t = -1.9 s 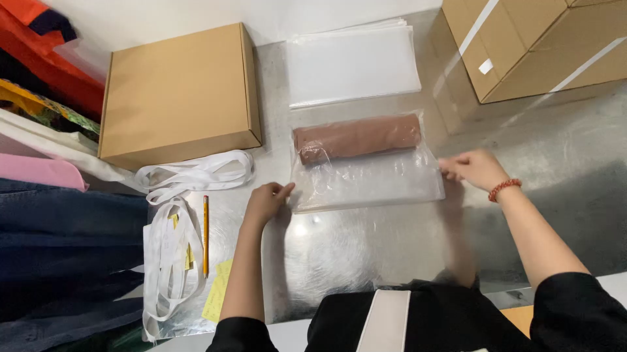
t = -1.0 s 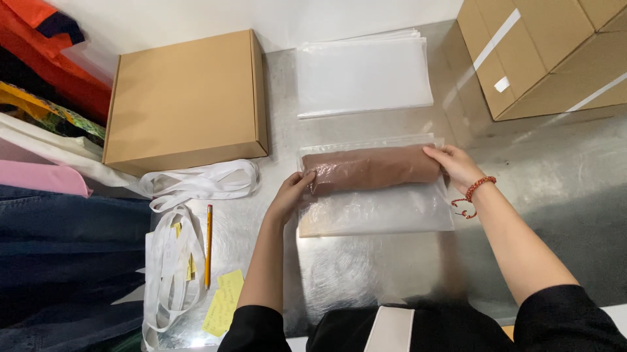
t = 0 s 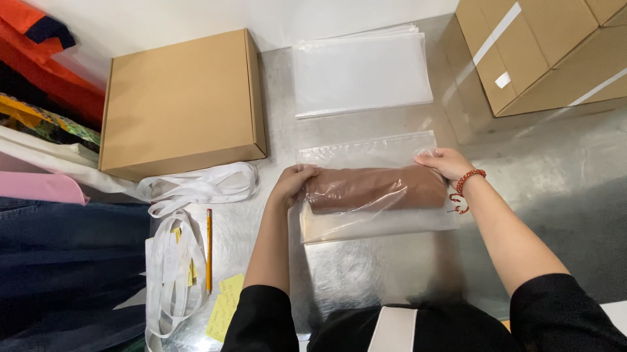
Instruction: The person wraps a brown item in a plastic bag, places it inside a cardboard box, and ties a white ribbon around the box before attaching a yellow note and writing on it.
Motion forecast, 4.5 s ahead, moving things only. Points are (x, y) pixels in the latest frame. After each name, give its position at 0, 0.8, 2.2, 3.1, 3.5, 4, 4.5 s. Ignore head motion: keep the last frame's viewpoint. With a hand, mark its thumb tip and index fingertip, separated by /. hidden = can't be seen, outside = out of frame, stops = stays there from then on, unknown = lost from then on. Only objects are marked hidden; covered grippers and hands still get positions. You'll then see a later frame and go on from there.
brown fabric roll in clear plastic bag: (374, 188) (370, 187) (372, 180) (372, 177) (376, 180) (372, 179) (366, 176)
left hand: (317, 172)/(315, 173) (297, 167)/(301, 169) (300, 157)/(303, 156) (294, 157)/(296, 158) (315, 155)/(298, 142) (389, 184)/(389, 158) (347, 168)/(334, 150)
right hand: (416, 160)/(421, 159) (432, 143)/(434, 144) (431, 125)/(432, 126) (439, 120)/(433, 134) (432, 125)/(429, 133) (428, 122)/(427, 124) (381, 162)/(382, 148)

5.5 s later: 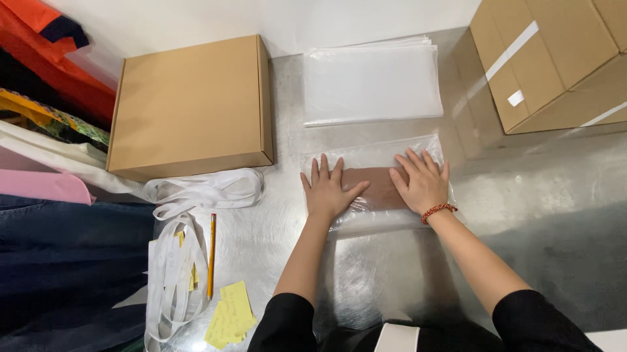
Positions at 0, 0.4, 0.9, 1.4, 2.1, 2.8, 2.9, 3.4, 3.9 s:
brown fabric roll in clear plastic bag: (377, 189) (373, 192) (381, 201) (375, 190) (386, 199) (437, 229) (435, 236) stops
flat cardboard mailer box: (190, 105) (190, 105) (190, 105) (190, 105) (190, 105) (190, 105) (190, 105) (190, 105) (187, 125)
left hand: (370, 182)/(341, 161) (342, 184)/(317, 165) (332, 235)/(301, 204) (307, 205)/(295, 192) (312, 203)/(313, 208) (313, 205)/(313, 204) (292, 207)/(291, 201) (274, 212)/(278, 206) (265, 216)/(274, 214)
right hand: (391, 171)/(396, 159) (395, 171)/(400, 159) (390, 224)/(407, 179) (441, 181)/(448, 182) (453, 196)/(454, 198) (440, 194)/(447, 172) (390, 189)/(391, 171) (280, 156)/(289, 169) (246, 148)/(281, 151)

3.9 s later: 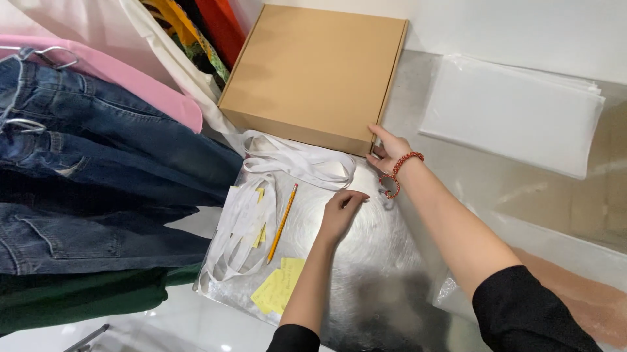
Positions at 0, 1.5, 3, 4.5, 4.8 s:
brown fabric roll in clear plastic bag: (554, 288) (554, 288) (554, 288) (534, 312) (555, 338)
flat cardboard mailer box: (315, 76) (509, 167) (539, 198) (553, 256) (553, 256)
left hand: (360, 197)/(367, 197) (438, 203)/(427, 206) outside (449, 263)/(446, 244) (481, 279)/(468, 261)
right hand: (367, 122)/(388, 137) (579, 203)/(550, 199) (570, 249)/(550, 229) outside/(586, 338) outside

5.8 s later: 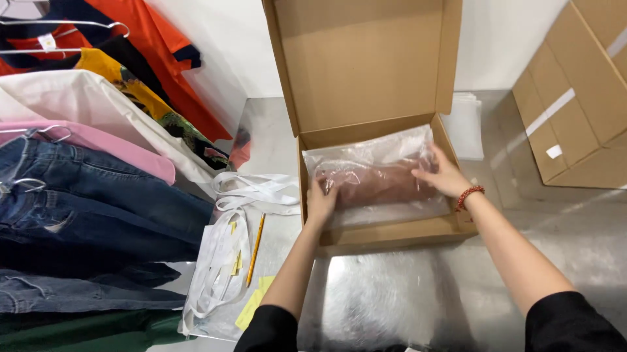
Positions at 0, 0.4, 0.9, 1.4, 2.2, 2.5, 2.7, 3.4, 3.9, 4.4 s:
flat cardboard mailer box: (377, 171) (377, 171) (378, 154) (392, 177) (393, 189) (390, 184) (397, 186) (420, 133) (419, 112) (393, 103)
left hand: (339, 185)/(326, 178) (345, 199)/(328, 183) (333, 189)/(321, 176) (257, 175)/(264, 163) (300, 213)/(286, 199) (306, 219)/(295, 213) (305, 209)/(301, 202) (264, 156)/(279, 140) (263, 140)/(267, 116) (291, 145)/(257, 124)
right hand: (408, 170)/(427, 142) (438, 127)/(439, 117) (444, 103)/(449, 88) (493, 109)/(497, 117) (502, 211)/(489, 209) (485, 219)/(467, 203) (490, 218)/(473, 187) (533, 116)/(522, 83) (531, 84)/(505, 72) (477, 104)/(492, 77)

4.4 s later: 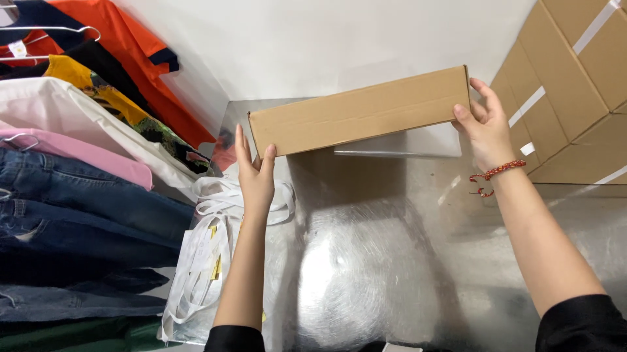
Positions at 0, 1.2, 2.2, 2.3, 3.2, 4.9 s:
flat cardboard mailer box: (360, 110) (397, 207) (398, 218) stops
white ribbon: (199, 269) (199, 269) (199, 269) (199, 269) (183, 287) (416, 188)
left hand: (273, 149)/(239, 127) (315, 231)/(314, 227) (268, 252)/(256, 246) (245, 262)/(231, 261) (197, 247)/(199, 248) (231, 200)/(226, 202)
right hand: (457, 108)/(473, 81) (492, 225)/(483, 221) (343, 235)/(345, 211) stops

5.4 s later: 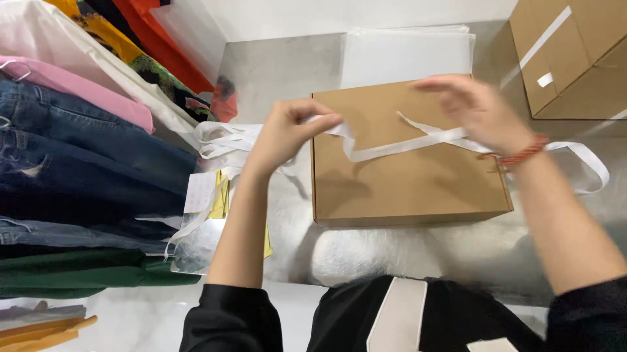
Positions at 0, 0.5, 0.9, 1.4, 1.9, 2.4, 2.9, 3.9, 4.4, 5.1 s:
flat cardboard mailer box: (404, 153) (404, 153) (404, 153) (404, 153) (404, 153) (404, 153) (404, 152) (458, 147) (440, 82) (429, 97)
white ribbon: (431, 140) (384, 148) (449, 155) (430, 126) (409, 148) (406, 151) (404, 151) (424, 116) (512, 143) (500, 162)
left hand: (335, 123)/(335, 120) (334, 142)/(331, 142) (353, 151)/(347, 154) (322, 143)/(316, 149) (303, 144)/(299, 151) (305, 147)/(301, 155) (308, 156)/(313, 170) (310, 146)/(319, 162) (300, 114)/(308, 127) (301, 132)/(310, 135)
right hand: (450, 95)/(426, 84) (402, 155)/(399, 152) (559, 142)/(596, 125) (508, 131)/(501, 157) (501, 152)/(502, 154) (498, 152)/(500, 155) (496, 151)/(488, 157) unknown

